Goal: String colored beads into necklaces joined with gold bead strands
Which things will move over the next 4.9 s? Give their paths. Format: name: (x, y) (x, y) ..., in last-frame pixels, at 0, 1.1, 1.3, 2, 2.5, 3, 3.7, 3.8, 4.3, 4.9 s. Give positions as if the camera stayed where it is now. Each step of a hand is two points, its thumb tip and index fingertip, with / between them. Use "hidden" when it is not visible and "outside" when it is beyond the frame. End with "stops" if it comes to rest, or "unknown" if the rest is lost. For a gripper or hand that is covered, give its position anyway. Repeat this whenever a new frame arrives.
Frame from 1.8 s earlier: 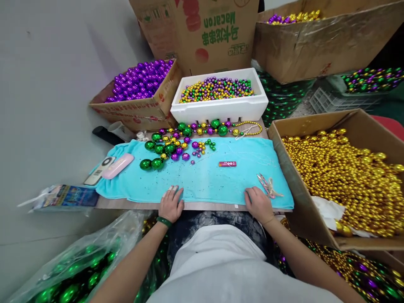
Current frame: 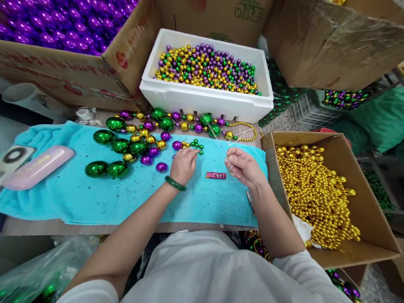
long beading needle with white thread: (218, 140) (212, 166) (211, 168) (229, 164) (204, 177) (195, 179) (202, 178) (201, 178) (203, 178) (201, 166)
small green bead: hidden (189, 151) (189, 153) (232, 169) (214, 180) (208, 186) (213, 185) (213, 184) (213, 183) (219, 178)
medium purple bead: (162, 167) (162, 167) (162, 167) (161, 167) (161, 166) (164, 163) (182, 166) (181, 167) (181, 168) (210, 173)
left hand: (198, 156)/(202, 152) (188, 151)/(190, 146) (189, 156)/(187, 145) (175, 168)/(180, 165) (165, 164)/(162, 160) (162, 160)/(163, 160) (180, 168)/(178, 159) (180, 170)/(178, 160) (181, 172)/(180, 160) (187, 162)/(189, 159)
right hand: (228, 157)/(227, 154) (233, 180)/(230, 182) (231, 182)/(229, 184) (234, 173)/(233, 175) (218, 184)/(217, 186) (214, 189)/(212, 192) (217, 188)/(216, 191) (218, 187)/(217, 190) (217, 184)/(217, 187) (222, 181)/(221, 184)

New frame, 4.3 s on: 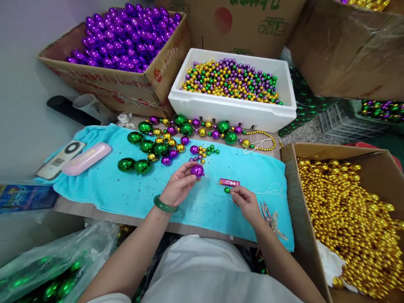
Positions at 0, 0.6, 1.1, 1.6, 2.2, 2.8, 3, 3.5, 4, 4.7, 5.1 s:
long beading needle with white thread: (217, 183) (216, 172) (221, 171) (216, 171) (212, 173) (211, 166) (213, 163) (214, 167) (206, 173) (190, 183) (192, 180)
small green bead: (227, 190) (233, 186) (237, 186) (233, 186) (229, 187) (231, 181) (232, 178) (231, 183) (225, 187) (213, 195) (213, 193)
medium purple bead: (198, 171) (225, 180) (230, 178) (224, 180) (220, 179) (224, 174) (225, 172) (221, 176) (215, 182) (200, 191) (201, 188)
small gold bead: hidden hidden (207, 158) (200, 157) (203, 164) (217, 168) (218, 166) (217, 170) (211, 176) (195, 185) (196, 182)
large green bead: (142, 167) (142, 167) (142, 167) (142, 167) (142, 167) (142, 167) (142, 167) (143, 165) (145, 171) (166, 166) (172, 169)
left hand: (197, 175)/(197, 164) (202, 167)/(205, 163) (207, 160)/(208, 158) (199, 159)/(200, 152) (205, 167)/(200, 152) (197, 173)/(196, 168) (184, 172)/(185, 169) (148, 166)/(141, 159) (153, 173)/(142, 163) (157, 163)/(165, 163) (169, 170)/(168, 166)
right hand: (231, 192)/(230, 195) (236, 190)/(235, 192) (242, 189)/(240, 192) (238, 190)/(236, 193) (233, 191)/(233, 194) (233, 184)/(234, 186) (235, 181)/(235, 184) (232, 185)/(233, 186) (228, 190)/(229, 191) (217, 197)/(217, 201) (217, 196)/(218, 199)

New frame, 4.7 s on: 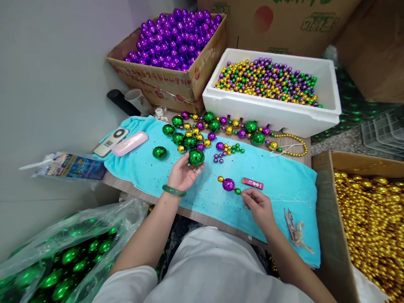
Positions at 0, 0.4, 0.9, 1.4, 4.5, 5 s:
long beading needle with white thread: (217, 177) (218, 173) (222, 173) (224, 175) hidden hidden
large green bead: (196, 157) (203, 161) (214, 167) (217, 169) (211, 177) (211, 177)
left hand: (189, 153)/(195, 154) (200, 161)/(199, 158) (214, 173)/(209, 159) (217, 178)/(212, 160) unknown

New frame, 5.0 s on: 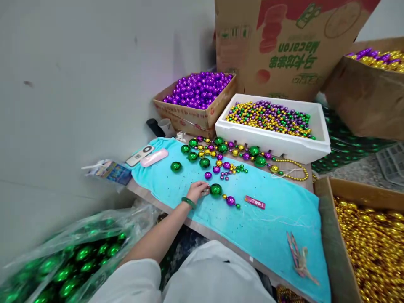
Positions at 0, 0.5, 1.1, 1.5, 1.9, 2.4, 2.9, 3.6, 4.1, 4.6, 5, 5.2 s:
long beading needle with white thread: hidden hidden (204, 185) (192, 183) (186, 180) (182, 175) (184, 195) (182, 193) (201, 200) (203, 188) (233, 185) (232, 186)
small green bead: (238, 206) (237, 205) (236, 204) (243, 207) (245, 207) stops
medium purple bead: (230, 201) (230, 200) (230, 200) (240, 202) stops
small gold bead: (225, 197) (224, 196) (223, 195) (231, 196) (238, 196) stops
large green bead: (216, 191) (216, 190) (215, 189) (219, 193) (230, 192) stops
left hand: (211, 183)/(207, 186) (208, 187)/(206, 187) (208, 182)/(205, 185) (197, 177)/(194, 180) (189, 174)/(186, 176) (181, 168)/(180, 170) unknown

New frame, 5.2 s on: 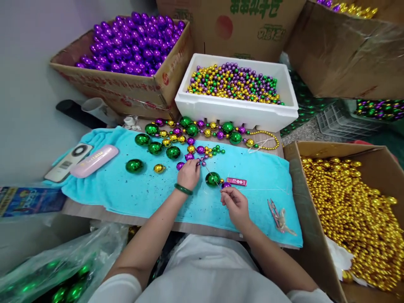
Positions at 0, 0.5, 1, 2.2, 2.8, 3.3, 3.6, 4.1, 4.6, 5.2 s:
long beading needle with white thread: (212, 174) (207, 183) (206, 184) (196, 193) (194, 188) (195, 186) (196, 186) stops
medium gold bead: (159, 168) (159, 168) (159, 168) (159, 168) (165, 171) (167, 172) (176, 175) stops
small purple bead: (198, 162) (179, 161) (177, 163) (207, 197) (208, 195) (209, 195) stops
left hand: (199, 166)/(200, 162) (178, 161)/(180, 156) (176, 163)/(179, 158) (161, 168)/(159, 163) (168, 175)/(165, 165) (170, 175)/(167, 166) (174, 175)/(173, 166) (174, 177)/(174, 168) stops
right hand: (224, 194)/(221, 194) (221, 194)/(219, 195) (220, 195)/(218, 196) (210, 201)/(210, 202) (212, 199)/(212, 201) (213, 198)/(212, 201) (213, 197)/(212, 200) (214, 196)/(213, 199) stops

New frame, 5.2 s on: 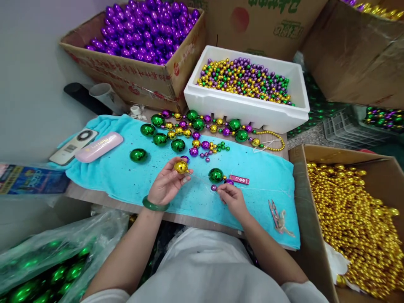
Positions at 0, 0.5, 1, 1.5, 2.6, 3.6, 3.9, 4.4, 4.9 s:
long beading needle with white thread: (203, 181) (202, 181) (203, 180) (203, 180) (194, 163) (212, 160) (209, 163) (207, 164) (205, 168)
medium gold bead: (181, 167) (180, 167) (182, 168) (182, 168) (206, 172) (220, 170) (217, 171) (216, 172) (215, 174)
small purple bead: (214, 188) (213, 187) (214, 187) (214, 186) (215, 180) (227, 178) (225, 179) (225, 180) (223, 182)
small green bead: hidden hidden hidden hidden hidden (202, 143) (192, 144) (189, 148) (187, 151)
left hand: (179, 171)/(179, 159) (179, 171)/(180, 159) (180, 172)/(181, 160) (180, 172)/(180, 160) (203, 160)/(208, 156) (201, 141)/(203, 138) (191, 144)/(193, 139) (187, 147)/(190, 142) (185, 150)/(186, 145)
right hand: (218, 190)/(217, 193) (218, 190)/(216, 192) (218, 190)/(217, 192) (218, 189)/(217, 191) (219, 185)/(218, 187) (231, 182)/(229, 184) (229, 183)/(227, 185) (229, 184)/(227, 186) (227, 186)/(226, 188)

